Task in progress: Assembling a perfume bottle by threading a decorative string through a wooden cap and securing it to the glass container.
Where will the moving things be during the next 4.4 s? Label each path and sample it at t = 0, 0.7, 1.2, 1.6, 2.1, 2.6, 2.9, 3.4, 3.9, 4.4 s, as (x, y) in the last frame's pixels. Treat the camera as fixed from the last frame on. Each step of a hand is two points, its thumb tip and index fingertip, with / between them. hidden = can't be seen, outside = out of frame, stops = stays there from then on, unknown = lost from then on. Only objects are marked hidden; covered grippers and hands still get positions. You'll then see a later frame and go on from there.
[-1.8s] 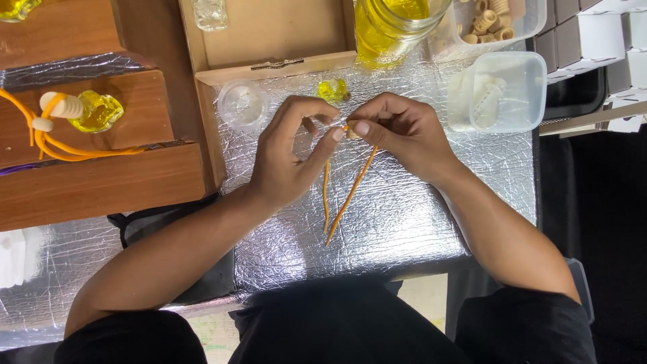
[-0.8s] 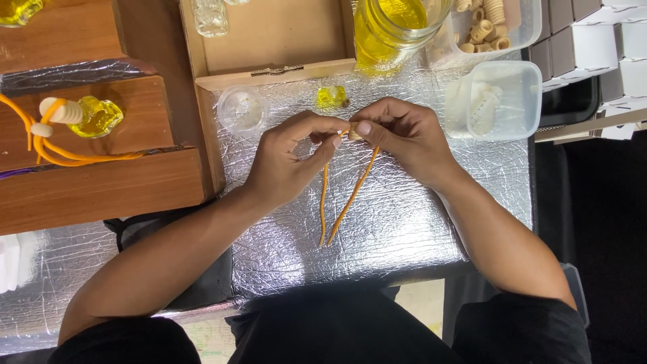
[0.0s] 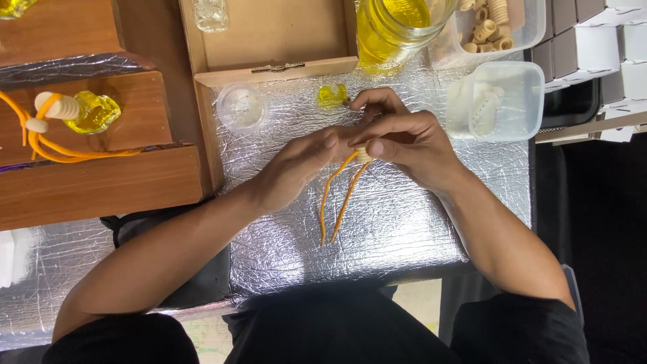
ribbed wooden cap: (363, 153) (372, 126) (381, 106) (374, 104) (377, 92) (375, 93) (373, 99) (359, 128) stops
orange cord: (353, 184) (359, 172) (368, 167) (364, 169) (366, 163) (364, 162) (370, 163) (367, 181) stops
left hand: (335, 138)/(377, 136) (350, 166)/(382, 168) (358, 219)/(364, 221) (357, 225)/(360, 226) (355, 239)/(357, 236) (353, 241)/(355, 237) (349, 255)/(327, 263) (335, 135)/(338, 120) (341, 138)/(350, 119) (339, 139)/(351, 117)
right hand: (367, 146)/(353, 139) (378, 117)/(366, 110) (387, 103)/(379, 94) (380, 97)/(375, 96) (383, 86)/(378, 85) (381, 87)/(375, 84) (378, 93)/(371, 91) (356, 123)/(352, 116) (358, 120)/(353, 113) (359, 119)/(356, 112)

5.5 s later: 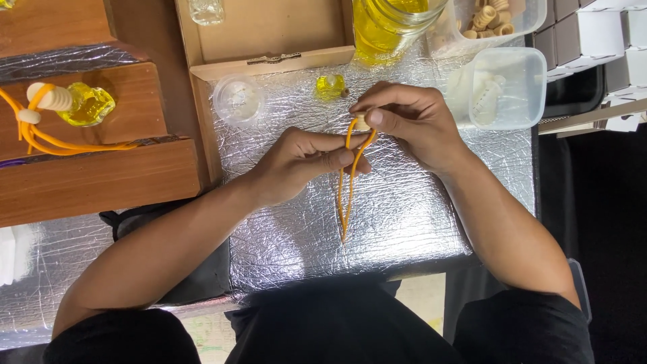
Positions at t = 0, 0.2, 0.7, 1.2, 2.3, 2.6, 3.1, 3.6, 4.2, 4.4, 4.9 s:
ribbed wooden cap: (362, 122) (362, 117) (373, 95) (374, 86) (374, 85) (376, 79) (375, 79) (375, 79) (372, 85) stops
orange cord: (353, 169) (351, 170) (364, 160) (365, 154) (365, 156) (366, 153) (366, 152) (369, 154) (324, 74) (324, 79) (323, 80)
small glass bottle of yellow perfume: (330, 87) (330, 87) (330, 87) (330, 87) (330, 87) (330, 87) (330, 87) (330, 87) (330, 87) (330, 87) (313, 83)
left hand: (350, 156)/(375, 149) (353, 164)/(371, 154) (357, 213)/(366, 213) (357, 232)/(365, 225) (355, 235)/(362, 228) (355, 236)/(361, 228) (355, 235)/(360, 228) (364, 222)/(366, 222) (337, 126)/(337, 121) (344, 133)/(344, 116) (330, 122)/(321, 96)
right hand: (367, 116)/(354, 109) (365, 108)/(356, 104) (379, 90)/(372, 86) (382, 79)/(376, 75) (379, 77)/(371, 77) (381, 72)/(375, 69) (381, 71)/(375, 69) (379, 71)/(374, 69) (378, 78)/(373, 76) stops

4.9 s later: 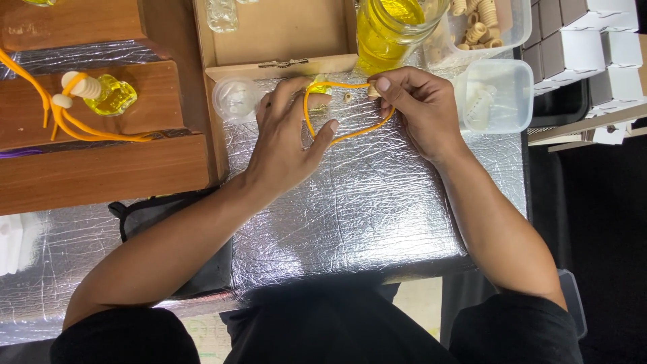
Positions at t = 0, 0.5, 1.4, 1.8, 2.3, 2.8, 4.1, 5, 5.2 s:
ribbed wooden cap: (374, 91) (376, 88) (360, 110) (360, 113) (363, 109) (359, 111) (358, 117) stops
orange cord: (329, 85) (327, 89) (340, 107) (340, 109) (342, 106) (338, 106) (337, 111) stops
small glass bottle of yellow perfume: (319, 87) (296, 70) (352, 132) (351, 131) (353, 130) (346, 129) stops
left hand: (334, 123)/(326, 99) (324, 120)/(310, 84) (346, 144)/(338, 127) (346, 135)/(348, 123) (340, 132)/(349, 125) (351, 143)/(346, 117) (337, 127)/(345, 121) (343, 134)/(343, 123) (350, 148)/(353, 128)
right hand: (379, 85)/(374, 85) (381, 83)/(376, 82) (366, 105)/(362, 88) (365, 106)/(361, 93) (362, 110)/(362, 92) (355, 116)/(356, 95) (355, 121)/(348, 111) (355, 121)/(351, 113) (357, 123)/(352, 114)

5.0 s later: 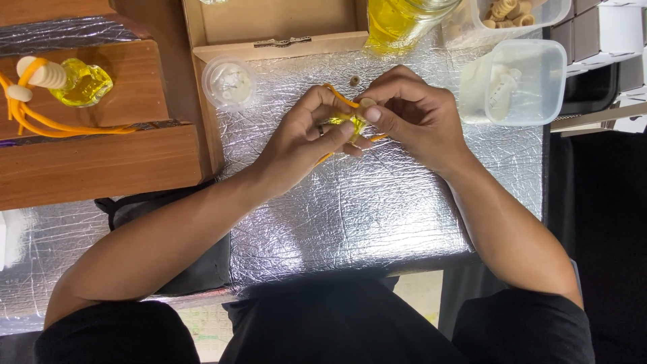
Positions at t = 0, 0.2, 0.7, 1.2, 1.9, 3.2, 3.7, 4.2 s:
left hand: (353, 127)/(352, 113) (360, 142)/(362, 119) (357, 138)/(354, 117) (346, 125)/(372, 120) (361, 153)/(367, 117) (355, 138)/(371, 124) (360, 143)/(366, 125) (355, 141)/(361, 125)
right hand: (366, 112)/(360, 102) (367, 114)/(363, 104) (367, 115)/(361, 102) (372, 110)/(364, 100) (371, 115)/(366, 108) (367, 112)/(359, 101) (364, 122)/(359, 110) (359, 123)/(356, 109)

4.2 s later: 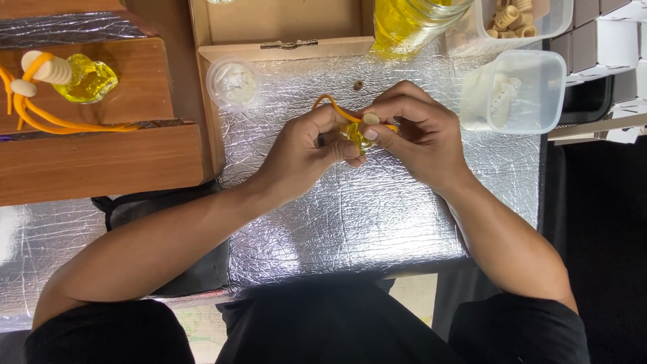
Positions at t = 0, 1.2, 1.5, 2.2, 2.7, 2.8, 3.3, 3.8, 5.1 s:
ribbed wooden cap: (370, 120) (358, 104) stops
orange cord: (343, 112) (320, 81) (326, 84) (346, 114) (345, 126) (347, 124) (350, 132) (352, 143) (354, 147)
small glass bottle of yellow perfume: (359, 135) (351, 115) stops
left hand: (359, 146)/(364, 129) (280, 163)/(317, 162) (282, 156)/(309, 158) (340, 132)/(343, 127) (344, 134)/(347, 132) (345, 135)/(348, 132) (347, 140)/(352, 137) (345, 145)/(351, 143) (345, 135)/(356, 145)
right hand: (363, 128)/(361, 114) (355, 146)/(350, 127) (340, 174)/(336, 168) (365, 136)/(370, 139) (356, 142)/(360, 143) (356, 144)/(361, 144) (353, 149)/(358, 148) (361, 141)/(355, 136) (365, 137)/(367, 139)

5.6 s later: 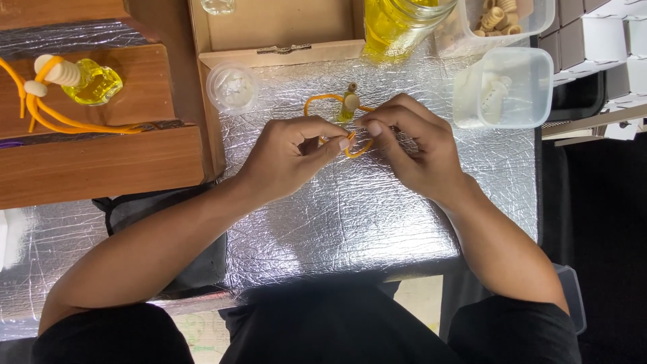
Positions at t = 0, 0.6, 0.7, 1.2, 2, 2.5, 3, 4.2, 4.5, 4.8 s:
small wooden bead: (352, 87) (352, 87) (352, 87) (352, 87) (352, 87) (352, 87) hidden (372, 121) (367, 122) (367, 126)
right hand: (368, 124)/(359, 125) (361, 133)/(350, 132) (358, 133)/(351, 130) (357, 133)/(355, 132) (357, 127)/(360, 133) (401, 82)/(387, 66) (363, 99)/(356, 84) (372, 131)/(366, 109) (368, 133)/(364, 112) (366, 139)/(366, 117)

